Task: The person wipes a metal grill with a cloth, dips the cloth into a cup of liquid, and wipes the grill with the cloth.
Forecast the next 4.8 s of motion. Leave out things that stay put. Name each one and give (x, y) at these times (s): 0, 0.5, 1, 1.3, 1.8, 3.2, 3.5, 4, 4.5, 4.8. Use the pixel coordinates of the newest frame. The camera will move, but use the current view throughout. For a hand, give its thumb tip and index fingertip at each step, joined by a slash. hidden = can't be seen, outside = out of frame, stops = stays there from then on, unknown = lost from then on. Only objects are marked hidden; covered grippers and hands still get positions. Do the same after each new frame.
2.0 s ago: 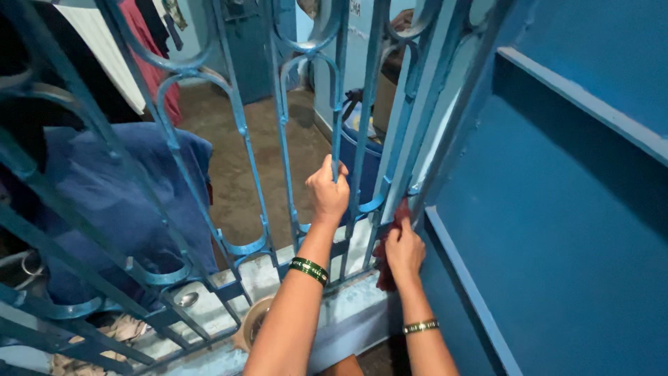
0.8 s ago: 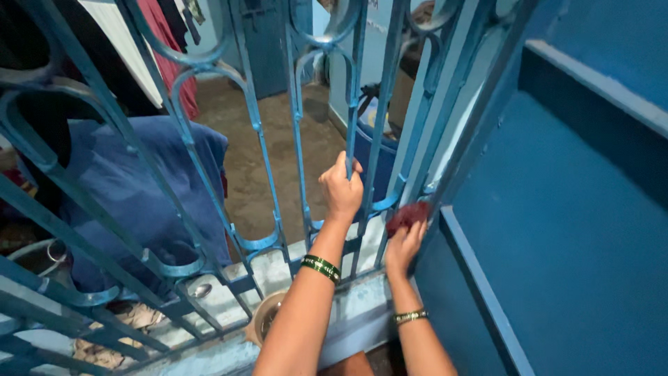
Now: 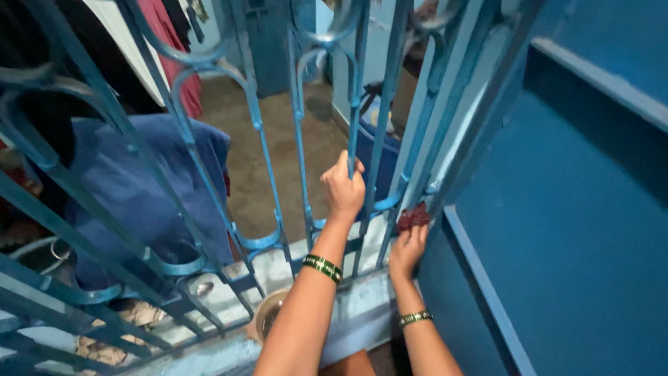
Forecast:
dark red cloth: (413, 217) (411, 211) (397, 246) (401, 239) (380, 263) (377, 223) (378, 227) (378, 230) (386, 227) (385, 224)
left hand: (353, 168)/(356, 166) (352, 168)/(355, 165) (353, 168)/(357, 164) (354, 168)/(356, 165) (354, 167)/(357, 165) (255, 229)/(233, 216) (252, 238)/(250, 216) (354, 274)/(347, 259) (383, 234)/(383, 226) (380, 226)/(383, 224)
right hand: (407, 231)/(416, 214) (400, 222)/(410, 216) (389, 248)/(402, 242) (398, 239)/(412, 233) (378, 273)/(381, 262) (374, 227)/(372, 217) (382, 231)/(378, 221) (384, 240)/(384, 232) (427, 184)/(432, 182) (409, 134)/(402, 147)

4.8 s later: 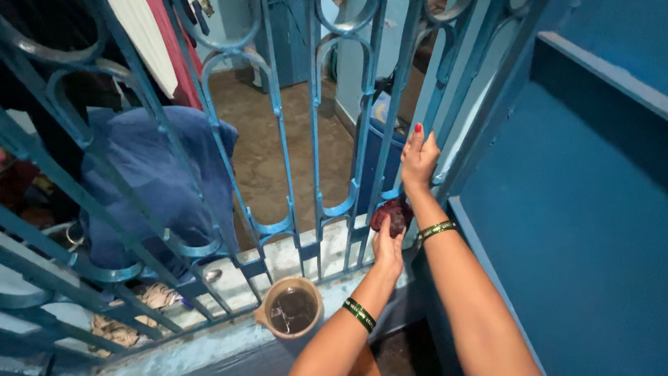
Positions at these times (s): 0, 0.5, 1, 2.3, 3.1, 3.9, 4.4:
left hand: (386, 218)/(389, 217) (395, 210)/(398, 204) (395, 223)/(391, 213) (389, 207)/(390, 204) (389, 223)/(387, 215) (395, 238)/(392, 220) (404, 213)/(400, 208)

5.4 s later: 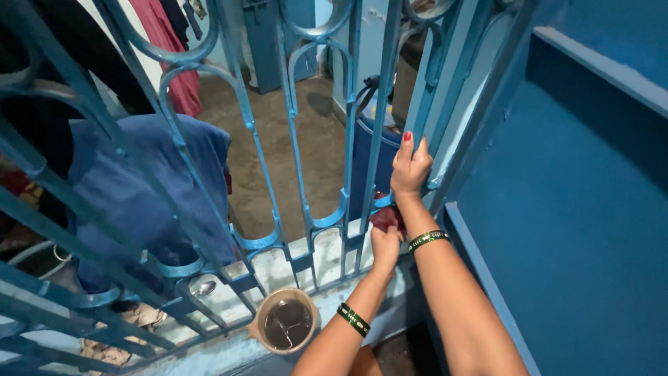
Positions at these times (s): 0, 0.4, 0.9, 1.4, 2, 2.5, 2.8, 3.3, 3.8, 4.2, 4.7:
dark red cloth: (387, 217) (386, 232) (384, 216) (387, 236) (385, 219) (385, 234) (382, 221) (391, 223) (383, 220) (387, 218) (387, 232)
left hand: (392, 220)/(392, 211) (387, 250)/(384, 230) (387, 216)/(388, 211) (387, 253)/(386, 233) (392, 220)/(390, 215) (390, 244)/(389, 227) (381, 222)/(381, 215) (392, 236)/(390, 219) (387, 225)/(385, 216) (395, 240)/(391, 223) (392, 250)/(387, 237)

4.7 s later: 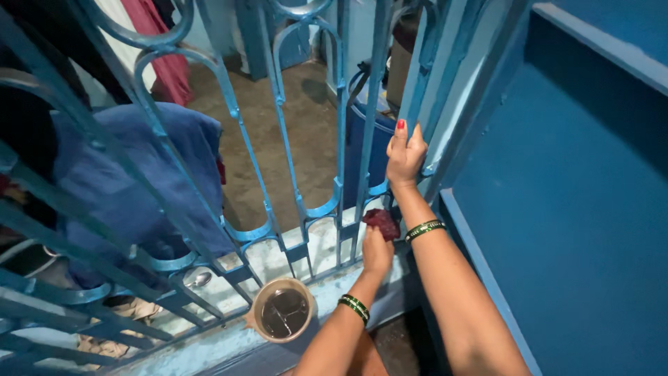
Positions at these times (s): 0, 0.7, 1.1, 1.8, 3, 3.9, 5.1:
dark red cloth: (382, 222) (381, 233) (381, 231) (375, 243) (376, 240) (384, 229) (378, 254)
left hand: (388, 240)/(382, 228) (385, 241)/(383, 231) (386, 240)/(383, 230) (375, 249)/(377, 239) (377, 250)/(375, 234) (387, 239)/(382, 222) (382, 261)/(381, 248)

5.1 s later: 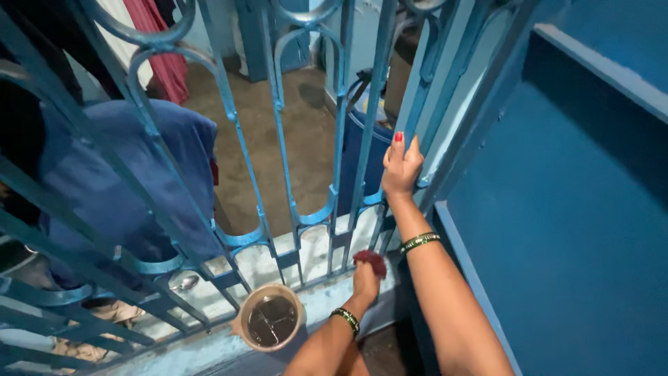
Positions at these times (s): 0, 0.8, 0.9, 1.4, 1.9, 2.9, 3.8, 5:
dark red cloth: (371, 262) (374, 271) (371, 278) (353, 249) (361, 260) (350, 234) (344, 242) (339, 265)
left hand: (374, 269)/(374, 256) (372, 269)/(379, 256) (371, 276)/(379, 267) (356, 260)/(359, 241) (334, 258)/(331, 239) (260, 200)/(268, 183) (269, 202)/(277, 189) (269, 200)/(282, 199)
right hand: (399, 134)/(392, 140) (397, 135)/(390, 145) (397, 138)/(390, 140) (381, 229)/(392, 213) (372, 244)/(369, 237) (364, 227)/(358, 215) (359, 228)/(349, 221) (352, 237)/(342, 243)

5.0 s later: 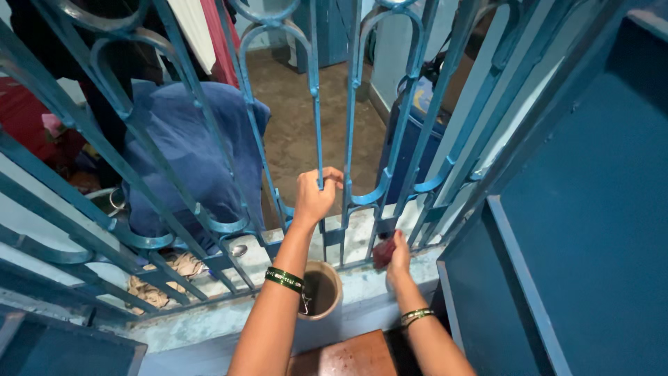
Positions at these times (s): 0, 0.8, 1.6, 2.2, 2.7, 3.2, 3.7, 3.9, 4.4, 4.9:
right hand: (399, 225)/(388, 230) (400, 222)/(388, 218) (404, 248)/(399, 247) (396, 235)/(394, 229) (384, 240)/(399, 240) (378, 247)/(391, 250) (381, 246)/(391, 249) (380, 249)/(389, 252) (382, 240)/(392, 246) (382, 242)/(391, 248)

